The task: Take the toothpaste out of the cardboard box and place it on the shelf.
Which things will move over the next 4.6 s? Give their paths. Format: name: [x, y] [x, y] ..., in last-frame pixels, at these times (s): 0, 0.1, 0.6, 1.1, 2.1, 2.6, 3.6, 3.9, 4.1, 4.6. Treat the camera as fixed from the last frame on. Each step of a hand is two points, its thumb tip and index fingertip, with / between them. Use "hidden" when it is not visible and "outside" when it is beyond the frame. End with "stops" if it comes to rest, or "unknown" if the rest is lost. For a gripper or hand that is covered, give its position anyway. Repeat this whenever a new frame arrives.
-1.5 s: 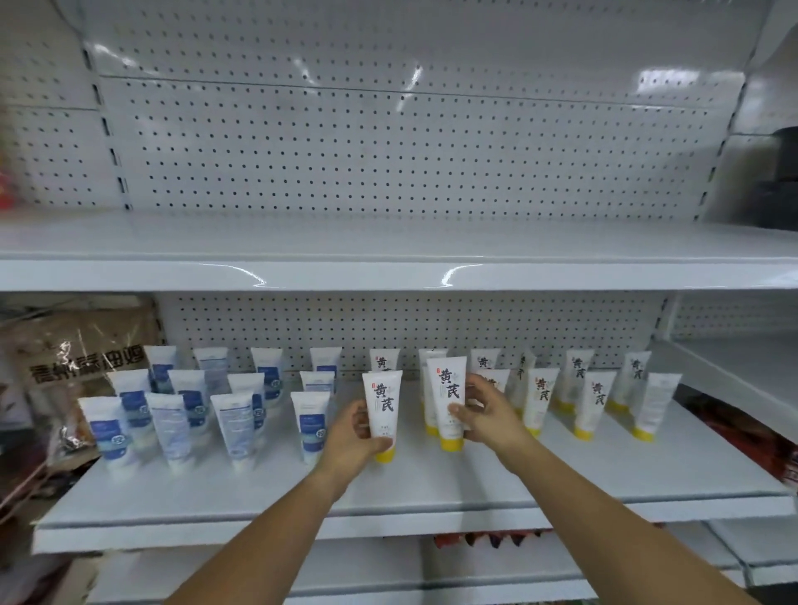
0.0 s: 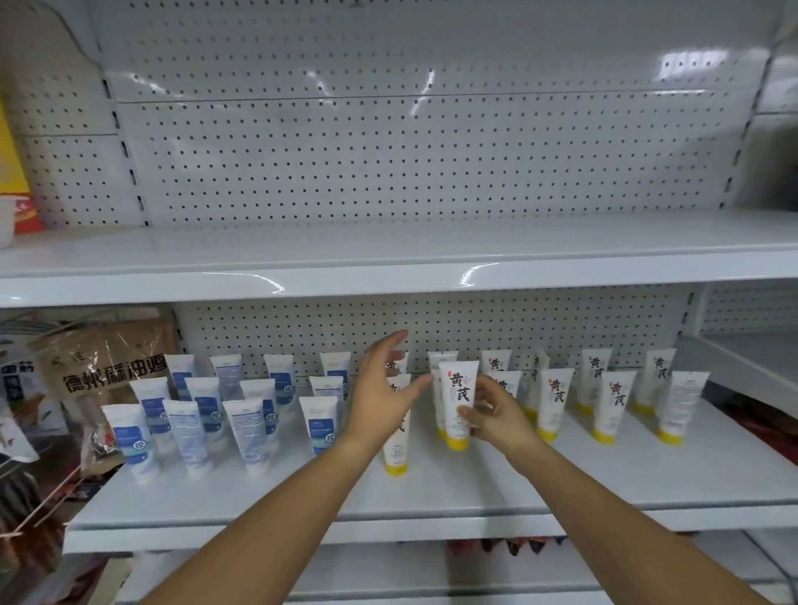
white toothpaste tube with yellow cap: [458, 403] [455, 406] [454, 415] [452, 427] [452, 432] [452, 432] hidden hidden hidden hidden
left hand: [431, 377]/[409, 335] [449, 371]/[435, 330] [449, 392]/[459, 376] [447, 405]/[456, 393] [443, 382]/[426, 364] [301, 396]/[268, 395] outside outside outside outside
right hand: [460, 411]/[460, 386] [457, 413]/[456, 387] [456, 423]/[456, 395] [452, 434]/[453, 408] [487, 390]/[488, 369] [386, 373]/[390, 348] outside outside outside outside

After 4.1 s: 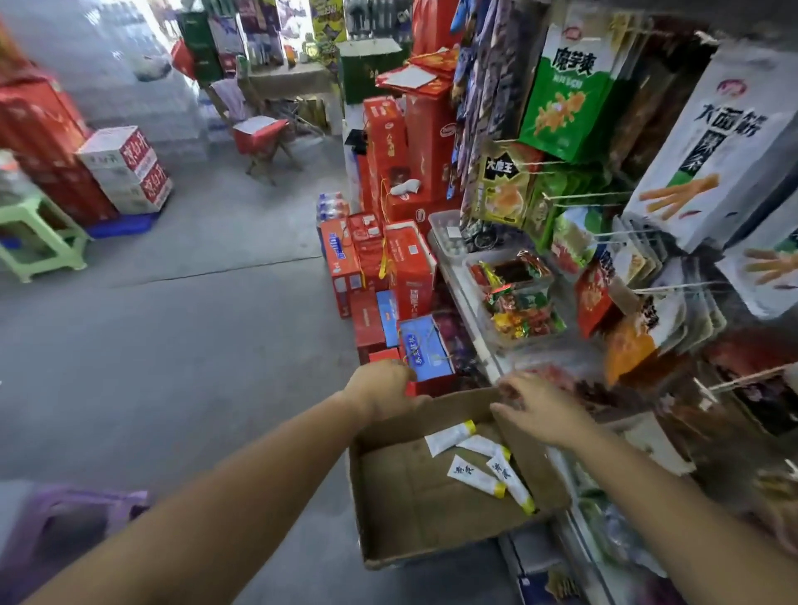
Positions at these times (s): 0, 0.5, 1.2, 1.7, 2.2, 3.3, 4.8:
white toothpaste tube with yellow cap: [475, 475] [475, 475] [475, 475] [472, 474] [470, 474] [453, 396] outside
white toothpaste tube with yellow cap: [510, 480] [510, 480] [504, 475] [501, 485] [497, 487] [497, 409] outside
left hand: [432, 396]/[413, 384] [457, 451]/[446, 440] [490, 506]/[481, 497] [500, 479]/[491, 495] [490, 491]/[475, 491] [459, 426]/[446, 414] outside
right hand: [490, 405]/[494, 390] [497, 457]/[497, 449] [513, 486]/[518, 467] [504, 489]/[512, 485] [501, 496]/[507, 481] [501, 423]/[502, 398] outside

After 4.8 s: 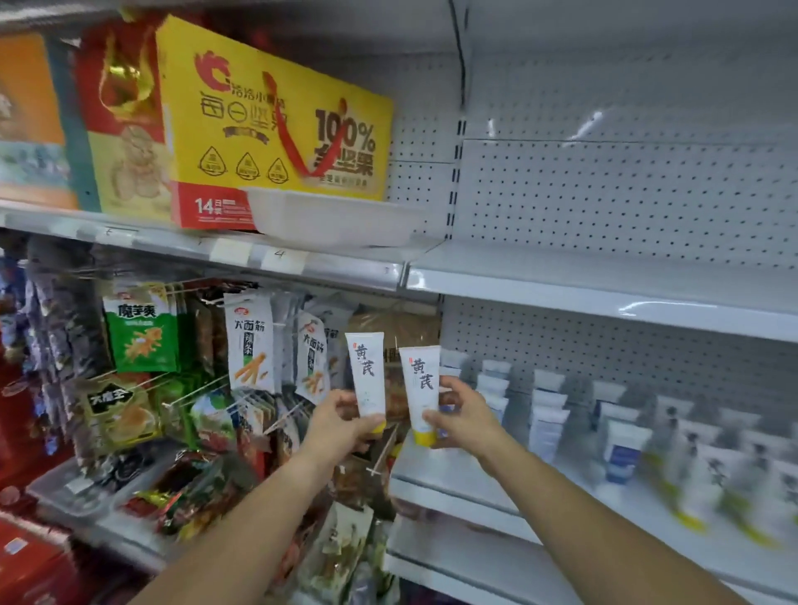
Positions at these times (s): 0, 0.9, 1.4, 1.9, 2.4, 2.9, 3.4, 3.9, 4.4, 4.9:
white toothpaste tube with yellow cap: [368, 379] outside outside outside outside outside outside outside outside outside
white toothpaste tube with yellow cap: [421, 393] outside outside outside outside outside outside outside outside outside
left hand: [383, 417]/[363, 405] outside/[777, 497] outside outside outside outside outside outside outside outside
right hand: [425, 413]/[429, 384] outside outside outside outside outside outside outside outside outside

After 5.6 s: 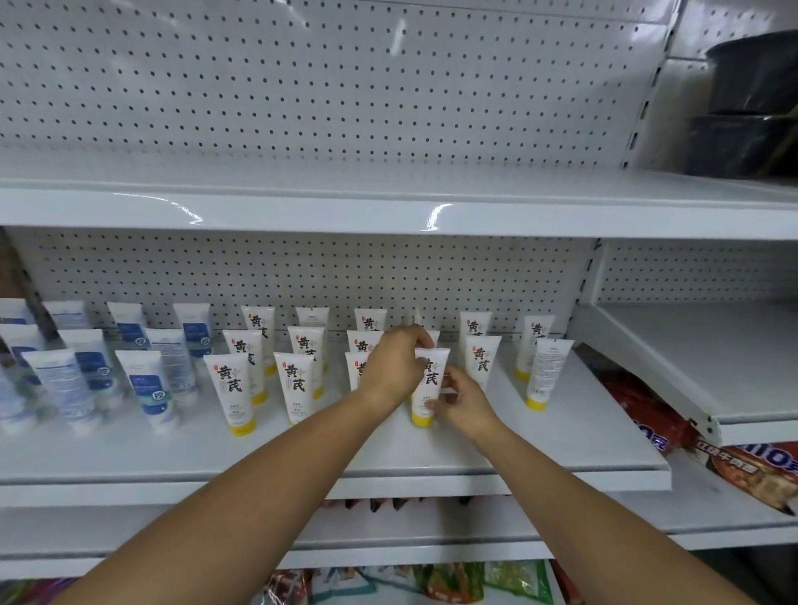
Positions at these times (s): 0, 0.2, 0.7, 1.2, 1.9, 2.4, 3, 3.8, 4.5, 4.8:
left hand: [417, 361]/[430, 349] [416, 367]/[430, 354] [416, 365]/[429, 352] [410, 330]/[382, 333] outside outside outside outside outside outside
right hand: [428, 405]/[429, 377] [426, 409]/[430, 380] [427, 415]/[428, 392] [484, 346]/[487, 332] [72, 426]/[96, 409] outside outside outside outside outside

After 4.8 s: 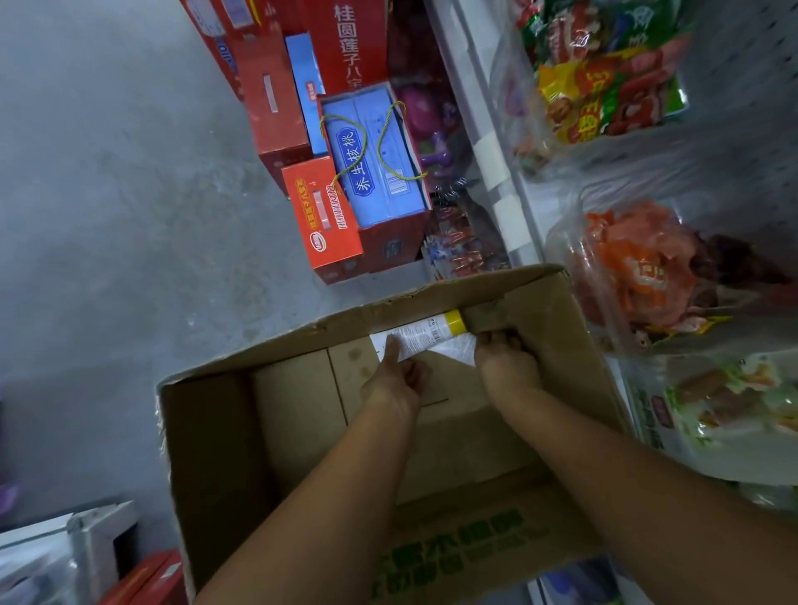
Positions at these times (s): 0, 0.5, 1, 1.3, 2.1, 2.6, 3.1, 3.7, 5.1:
white toothpaste tube with yellow cap: [418, 336] [415, 335] [364, 382] [348, 412] hidden hidden hidden hidden hidden
white toothpaste tube with yellow cap: [458, 348] [458, 349] [449, 368] [456, 385] hidden hidden hidden hidden hidden
left hand: [404, 330]/[412, 350] [404, 330]/[411, 342] [349, 386]/[342, 393] [333, 412]/[323, 414] unknown
right hand: [493, 360]/[494, 368] [491, 402]/[491, 382] [478, 381]/[476, 352] [479, 410]/[481, 374] unknown

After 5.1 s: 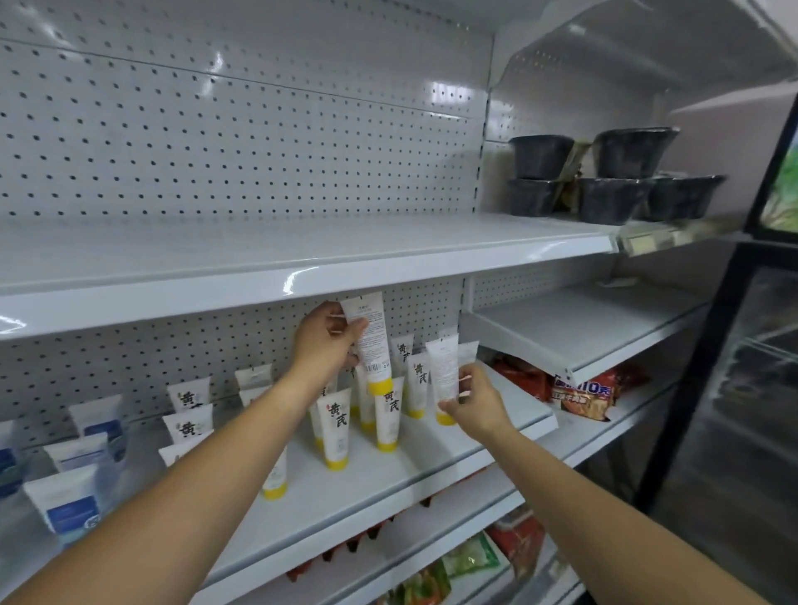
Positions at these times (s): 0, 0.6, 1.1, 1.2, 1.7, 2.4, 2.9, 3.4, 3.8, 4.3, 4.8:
white toothpaste tube with yellow cap: [370, 342] [405, 327] [403, 323] [402, 323] [410, 322] [487, 324] [496, 351] [488, 379] [485, 385] stops
white toothpaste tube with yellow cap: [444, 378] [444, 387] [430, 396] [434, 398] [436, 401] [465, 387] stops
left hand: [364, 320]/[355, 315] [399, 308]/[386, 307] [396, 298]/[381, 298] [393, 300]/[379, 298] [401, 299]/[388, 296] [484, 305]/[474, 289] [496, 337]/[490, 321] [488, 367]/[484, 351] [484, 374]/[482, 361] [486, 376]/[481, 360] [464, 332]/[460, 315]
right hand: [443, 403]/[456, 382] [441, 408]/[449, 387] [427, 418]/[438, 399] [429, 420]/[438, 400] [434, 427]/[442, 400] [493, 369]/[494, 338] [496, 386]/[498, 351] [484, 406]/[484, 377] [481, 410]/[480, 384] [481, 412]/[481, 385] [529, 359]/[515, 337]

